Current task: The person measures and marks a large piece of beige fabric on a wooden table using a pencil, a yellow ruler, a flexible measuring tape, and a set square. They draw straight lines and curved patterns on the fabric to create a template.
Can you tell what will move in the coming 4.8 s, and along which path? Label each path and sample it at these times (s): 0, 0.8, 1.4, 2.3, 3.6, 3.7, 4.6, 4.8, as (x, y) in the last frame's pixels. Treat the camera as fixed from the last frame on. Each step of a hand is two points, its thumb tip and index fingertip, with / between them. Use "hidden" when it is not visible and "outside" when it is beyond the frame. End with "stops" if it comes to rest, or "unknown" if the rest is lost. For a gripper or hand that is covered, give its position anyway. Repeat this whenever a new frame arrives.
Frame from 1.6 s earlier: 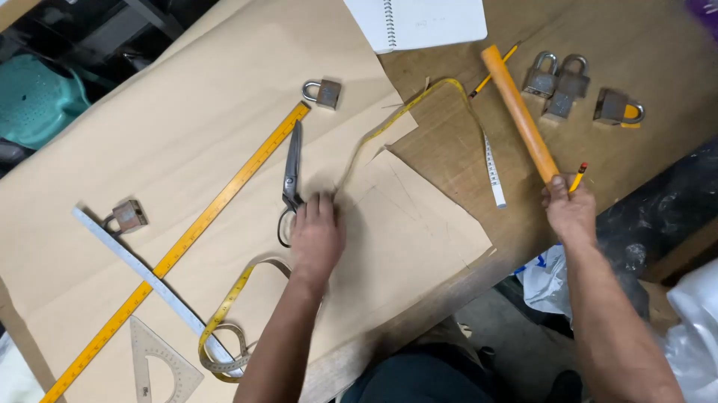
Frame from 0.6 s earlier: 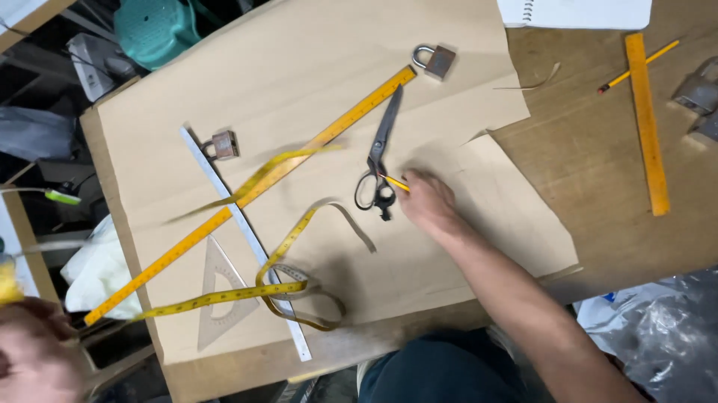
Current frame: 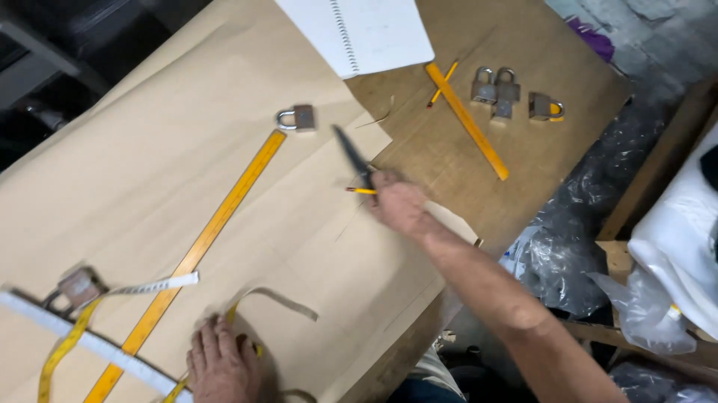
short orange ruler: (467, 121) (474, 120) (384, 244) (342, 221) (343, 213) (343, 213) (370, 201) (368, 203)
yellow pencil with red eraser: (363, 191) (480, 117) (397, 273) (294, 311) (296, 300) (296, 299) (354, 185) (356, 183)
large tailor's scissors: (361, 166) (433, 137) stops
yellow and white measuring tape: (233, 311) (211, 371) (182, 361) stops
left hand: (246, 337)/(218, 318) (296, 322)/(270, 295) (347, 314)/(352, 307) (304, 296)/(295, 284) (291, 287)/(296, 278) (293, 287)/(296, 275) (374, 175)/(374, 169) (374, 174)/(375, 169)
right hand: (372, 197)/(378, 182) (473, 131)/(476, 113) (381, 260)/(384, 275) (352, 223)/(386, 179) (344, 226)/(385, 179) (344, 226)/(385, 178) (350, 232)/(384, 182) (349, 230)/(383, 182)

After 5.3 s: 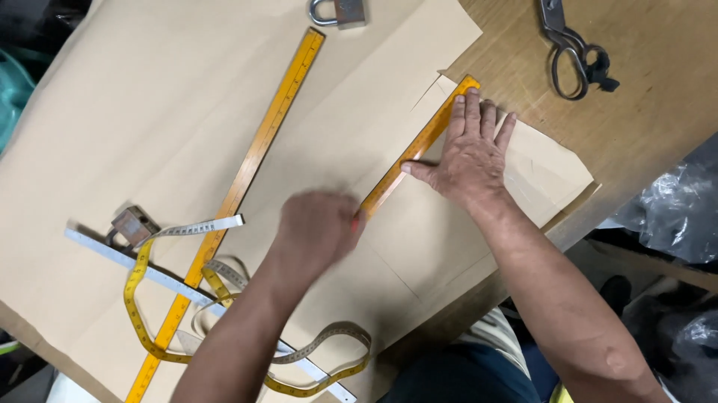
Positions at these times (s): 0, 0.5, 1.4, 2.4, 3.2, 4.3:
short orange ruler: (415, 151) (371, 268) (370, 243) (353, 219) (352, 217) (358, 218)
yellow pencil with red eraser: (357, 222) (375, 349) (523, 248) (359, 177) (356, 182) (368, 176)
left hand: (358, 212)/(354, 217) (390, 333)/(391, 320) (383, 278)/(367, 267) (377, 229)/(320, 207) (377, 227)/(319, 206) (385, 227)/(327, 210)
right hand: (407, 171)/(461, 101) (410, 313)/(386, 288) (485, 228)/(468, 205) (343, 193)/(326, 196) (340, 196)/(324, 201) (354, 190)/(339, 197)

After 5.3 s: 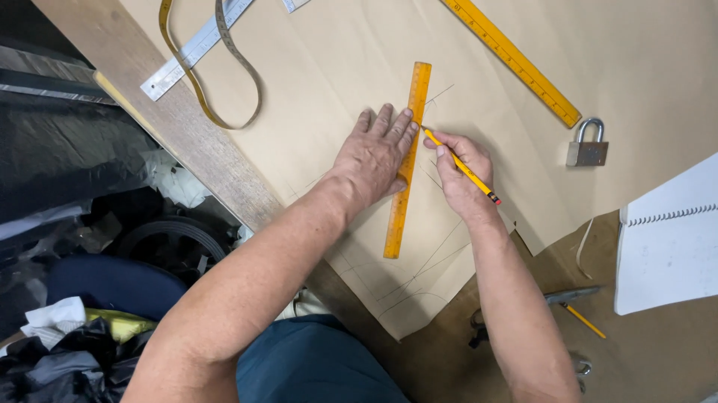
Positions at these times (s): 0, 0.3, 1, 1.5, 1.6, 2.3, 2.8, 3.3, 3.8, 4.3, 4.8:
short orange ruler: (408, 160) (410, 163) (416, 173) (422, 179) (426, 181) (431, 182) (436, 184) (440, 184) (400, 196) (482, 224) (548, 283)
yellow pencil with red eraser: (461, 165) (463, 164) (467, 164) (472, 163) (473, 163) (478, 163) (480, 168) (501, 181) (435, 270) (464, 296) (506, 309)
yellow and white measuring tape: (202, 101) (202, 101) (202, 101) (202, 101) (202, 101) (202, 101) (202, 101) (202, 101) (202, 101) (202, 101) outside
left hand: (401, 185)/(412, 127) (404, 187)/(413, 129) (415, 200)/(411, 143) (426, 206)/(414, 150) (430, 207)/(416, 154) (441, 208)/(419, 157) (445, 201)/(422, 162) (439, 191)/(426, 163) (389, 232)/(383, 184) (361, 142)/(367, 112) outside
right hand: (439, 149)/(432, 136) (440, 151)/(432, 138) (442, 155)/(432, 142) (444, 154)/(432, 144) (443, 153)/(432, 143) (447, 158)/(434, 149) (448, 164)/(434, 154) (466, 176)/(456, 168) (425, 256)/(435, 234) (474, 284)/(483, 280) (489, 318)/(471, 333)

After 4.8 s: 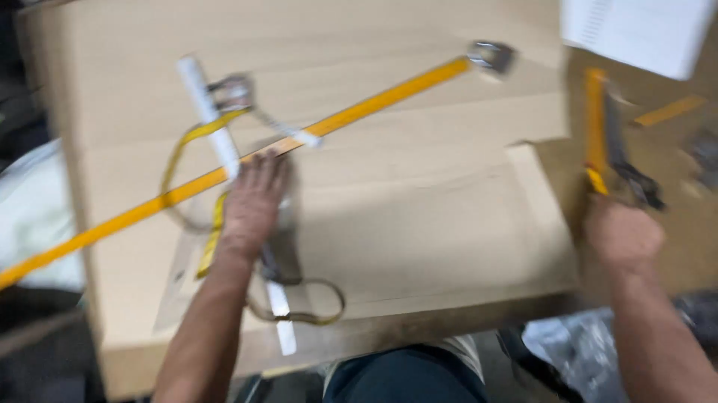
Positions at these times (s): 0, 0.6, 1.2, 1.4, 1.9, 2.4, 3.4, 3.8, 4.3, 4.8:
short orange ruler: (596, 134) (592, 149) stops
yellow pencil with red eraser: (598, 182) (591, 197) stops
yellow and white measuring tape: (252, 241) (328, 248) (303, 248) (283, 257) (345, 226) (334, 218) (333, 219) (331, 219) (313, 233) (310, 231)
left hand: (270, 192)/(285, 162) (417, 247)/(417, 243) (377, 255)/(377, 254) (313, 257)/(317, 256) (465, 226)/(464, 221) (472, 187)/(471, 185) (475, 183)/(473, 183) (475, 184)/(474, 185) (416, 209)/(420, 205) (412, 203)/(415, 200)
right hand: (597, 203)/(604, 224) (470, 244)/(455, 220) (513, 224)/(509, 222) (526, 224)/(519, 222) (508, 223)/(506, 222) (512, 197)/(511, 191) (510, 195)/(510, 188) (491, 183)/(486, 179) (491, 181)/(491, 184) (451, 198)/(449, 190)

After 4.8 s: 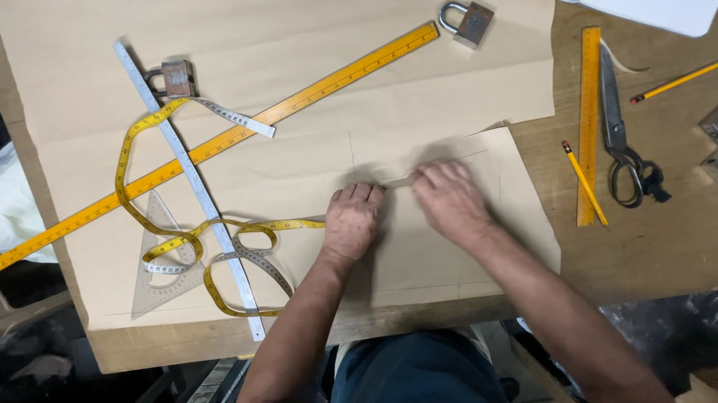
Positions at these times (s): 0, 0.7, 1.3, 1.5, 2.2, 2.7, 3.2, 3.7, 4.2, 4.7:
yellow and white measuring tape: (269, 226) (248, 219) (246, 215) (235, 215) (269, 253) (258, 186) (351, 222) (390, 221) (395, 220) (384, 221)
left hand: (374, 197)/(377, 193) (348, 171)/(352, 170) (352, 173)/(355, 170) (344, 168)/(347, 164) (338, 151)/(343, 148) (345, 155)/(347, 155) (458, 199)/(455, 196) (504, 148)/(504, 150) (502, 147)/(504, 147) (501, 145)/(498, 148)
right hand: (415, 191)/(414, 182) (396, 189)/(394, 186) (372, 180)/(376, 175) (373, 177)/(376, 177) (374, 176)/(377, 178) (374, 179)/(377, 180) (518, 182)/(524, 165) (527, 176)/(533, 161) (533, 144)/(532, 125) (515, 143)/(515, 143)

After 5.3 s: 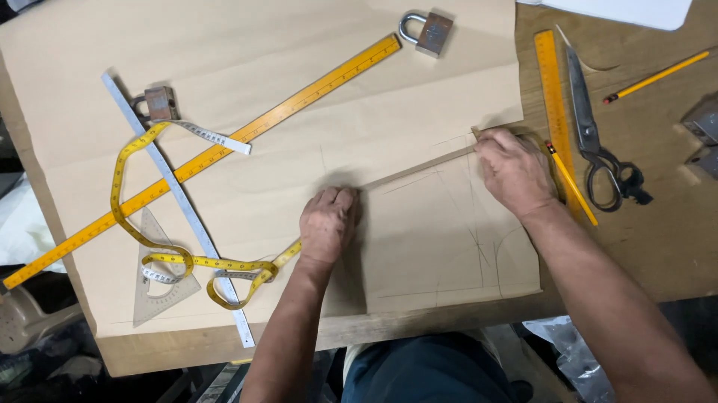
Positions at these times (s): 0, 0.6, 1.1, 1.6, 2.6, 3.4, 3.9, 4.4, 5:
short orange ruler: (559, 125) (559, 125) (559, 125) (559, 125) (559, 125) (559, 125) (559, 125) (549, 122) (342, 235)
yellow pencil with red eraser: (571, 182) (571, 182) (571, 182) (571, 182) (571, 182) (571, 182) (571, 182) (563, 163) (408, 230)
yellow and white measuring tape: (286, 256) (286, 252) (246, 261) (224, 250) (339, 170) (244, 294) (240, 265) (232, 268) (232, 268)
left hand: (350, 197)/(350, 200) (347, 199)/(350, 199) (319, 199)/(318, 196) (309, 180)/(315, 181) (301, 156)/(308, 154) (263, 257)/(262, 246) (219, 286)/(208, 256) (419, 316)/(418, 288) (374, 288)/(377, 278)
right hand: (482, 153)/(480, 152) (392, 191)/(383, 183) (372, 189)/(371, 188) (372, 190)/(371, 187) (341, 188)/(343, 185) (255, 282)/(239, 258) (546, 182)/(576, 164) (560, 173)/(574, 169) (405, 236)/(395, 230)

